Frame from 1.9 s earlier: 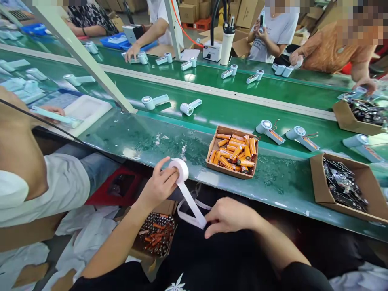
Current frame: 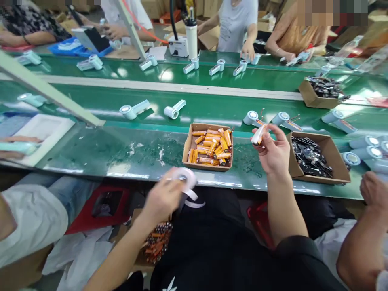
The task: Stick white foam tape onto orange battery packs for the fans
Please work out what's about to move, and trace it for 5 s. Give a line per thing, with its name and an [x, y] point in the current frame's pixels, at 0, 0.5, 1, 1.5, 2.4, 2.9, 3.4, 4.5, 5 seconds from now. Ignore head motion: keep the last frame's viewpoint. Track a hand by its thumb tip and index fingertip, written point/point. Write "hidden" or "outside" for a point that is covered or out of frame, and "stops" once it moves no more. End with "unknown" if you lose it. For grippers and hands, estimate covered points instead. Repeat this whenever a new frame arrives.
white foam tape roll: [184, 179] [163, 161] [163, 161] [161, 162] [158, 164] [146, 175] [167, 168] [186, 170] [184, 171]
orange battery pack: [259, 135] [261, 153] [270, 144] [220, 111] [228, 126] stops
orange battery pack: hidden hidden hidden hidden hidden hidden hidden [225, 125] [228, 138]
light blue handheld fan housing: [174, 109] [179, 103] [196, 108] [213, 113] [221, 124] stops
left hand: [179, 189]/[186, 186] [184, 117]/[181, 111] unknown
right hand: [258, 135]/[261, 126] [252, 179]/[248, 175] [266, 170]/[274, 161] [219, 118]/[217, 113] [239, 172]/[237, 168] [180, 230]/[190, 229] [192, 153]/[192, 150] [220, 131]/[225, 117] [224, 139]/[228, 136]

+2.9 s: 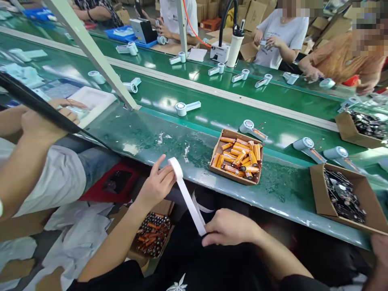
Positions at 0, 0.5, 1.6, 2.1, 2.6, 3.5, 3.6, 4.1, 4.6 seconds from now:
white foam tape roll: [175, 169] [200, 168] [218, 175] [213, 175] [221, 182] [232, 199] [234, 201] [233, 209] [231, 198]
orange battery pack: hidden hidden [269, 141] [264, 154] [270, 163] [250, 184] [250, 183] [242, 198] [249, 190]
left hand: [176, 177]/[181, 173] [191, 177]/[202, 175] [213, 184]/[222, 183] [208, 184]/[219, 181] [213, 189]/[224, 187] [222, 202]/[231, 208] [224, 205]/[233, 213] [224, 211]/[229, 219] [227, 204]/[230, 204]
right hand: [203, 236]/[210, 237] [219, 158]/[219, 155] [264, 146]/[270, 133] [260, 154]/[264, 152] [271, 159]/[266, 157] [254, 192]/[248, 183] [251, 193]/[246, 184] [244, 208]/[239, 197] [246, 194]/[243, 185]

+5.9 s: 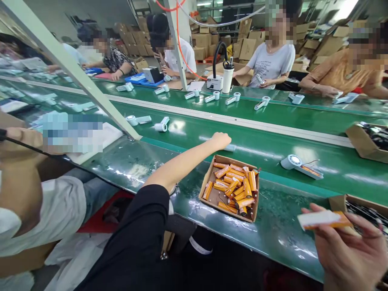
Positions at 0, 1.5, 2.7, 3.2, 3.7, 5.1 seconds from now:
white foam tape roll: hidden hidden hidden [179, 214] [180, 209] [206, 221]
orange battery pack: [324, 220] [251, 147] [256, 156] [322, 179] stops
light blue handheld fan housing: [227, 146] hidden [252, 153] [310, 172] stops
right hand: [317, 224]/[346, 222] [258, 147]/[261, 142] [267, 162]/[269, 161] [198, 252]/[202, 220] [212, 197]/[205, 194] [222, 264]/[232, 232]

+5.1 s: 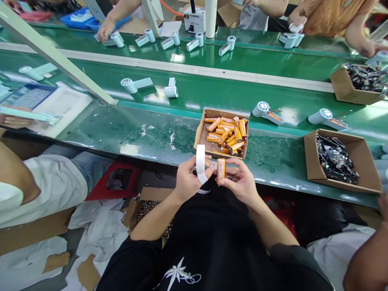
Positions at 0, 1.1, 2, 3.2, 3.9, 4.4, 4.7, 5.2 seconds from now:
white foam tape roll: [202, 164] [198, 168] [219, 177] [157, 153] stops
orange battery pack: [221, 170] [232, 168] [244, 167] [295, 175] [257, 98] [239, 108] [253, 108] [265, 111]
light blue handheld fan housing: [172, 88] [172, 88] [172, 88] [184, 93] [238, 104] [235, 102] [245, 102] [257, 106]
light blue handheld fan housing: [136, 84] [136, 84] [136, 84] [136, 84] [136, 84] [136, 84] [165, 73] [156, 130]
left hand: [211, 167]/[209, 166] [204, 173]/[200, 177] [222, 182]/[224, 176] [192, 97]/[184, 92] [236, 106]/[233, 103] [239, 99]/[236, 95] [170, 90]/[166, 83] [154, 146]/[162, 144]
right hand: [218, 182]/[224, 164] [233, 175]/[225, 165] [242, 168]/[250, 158] [297, 175]/[297, 171] [253, 99]/[254, 93] [235, 112]/[236, 111] [250, 111]/[246, 108] [246, 160]/[242, 155]

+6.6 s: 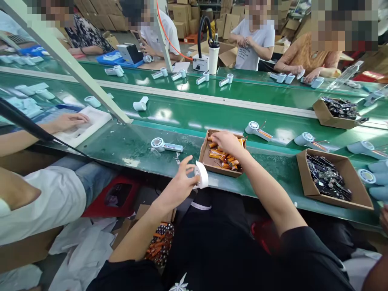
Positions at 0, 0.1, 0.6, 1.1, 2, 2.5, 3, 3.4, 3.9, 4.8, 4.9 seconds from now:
white foam tape roll: [201, 175] [202, 178] [213, 184] [216, 177] [172, 173] [172, 173] [172, 173] [172, 173] [172, 173] [172, 173] [176, 179]
orange battery pack: [213, 142] [225, 138] [229, 174] [230, 169] [276, 188] [290, 185] [239, 120] [230, 123] [258, 132] [275, 141] [275, 141]
light blue handheld fan housing: [165, 145] [165, 145] [165, 145] [165, 145] [170, 146] [198, 126] [226, 123] [225, 120] [253, 126] [258, 132] [258, 132]
light blue handheld fan housing: [141, 103] [141, 103] [141, 103] [141, 103] [141, 103] [141, 103] [141, 103] [141, 103] [163, 91] [187, 140] [187, 140]
left hand: [194, 179]/[201, 181] [195, 182]/[202, 184] [206, 185]/[208, 184] [212, 179]/[213, 177] [165, 149]/[167, 148] [188, 124]/[194, 128] [222, 121]/[223, 122] [227, 118]/[227, 118] [178, 105]/[173, 98] [169, 183]/[172, 180] [176, 186]/[178, 183]
right hand: [213, 137]/[212, 140] [224, 132]/[215, 137] [230, 180]/[224, 170] [227, 171]/[226, 167] [276, 189]/[281, 183] [290, 187]/[295, 182] [236, 121]/[237, 115] [229, 127]/[227, 122] [254, 134]/[255, 133] [249, 176]/[248, 169] [222, 184]/[221, 166]

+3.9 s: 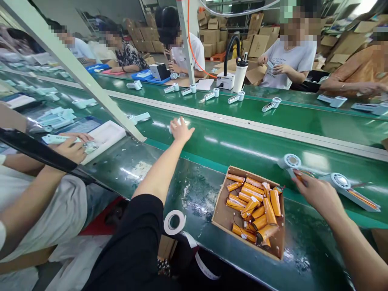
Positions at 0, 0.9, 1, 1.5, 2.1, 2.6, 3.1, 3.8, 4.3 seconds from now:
white foam tape roll: [175, 222] [176, 225] [178, 242] [177, 236] [190, 255] [209, 262] [200, 255] [211, 263] [217, 266]
orange battery pack: [300, 176] [351, 221] stops
light blue handheld fan housing: [292, 166] [343, 232] stops
light blue handheld fan housing: [178, 124] [200, 178] stops
left hand: [196, 127]/[192, 120] [169, 242]/[174, 237] [176, 256]/[179, 253] [170, 252]/[181, 247] [181, 267]/[194, 269] [200, 271]/[212, 274] [194, 266]/[203, 264] [204, 276]/[212, 273] [207, 278]/[219, 276]
right hand: [294, 177]/[294, 173] [303, 290]/[303, 277] outside/[250, 253] [204, 286]/[205, 256] [263, 206]/[247, 195] [253, 193]/[249, 192] [311, 238]/[303, 233] [291, 213]/[286, 210] [262, 203]/[262, 196]

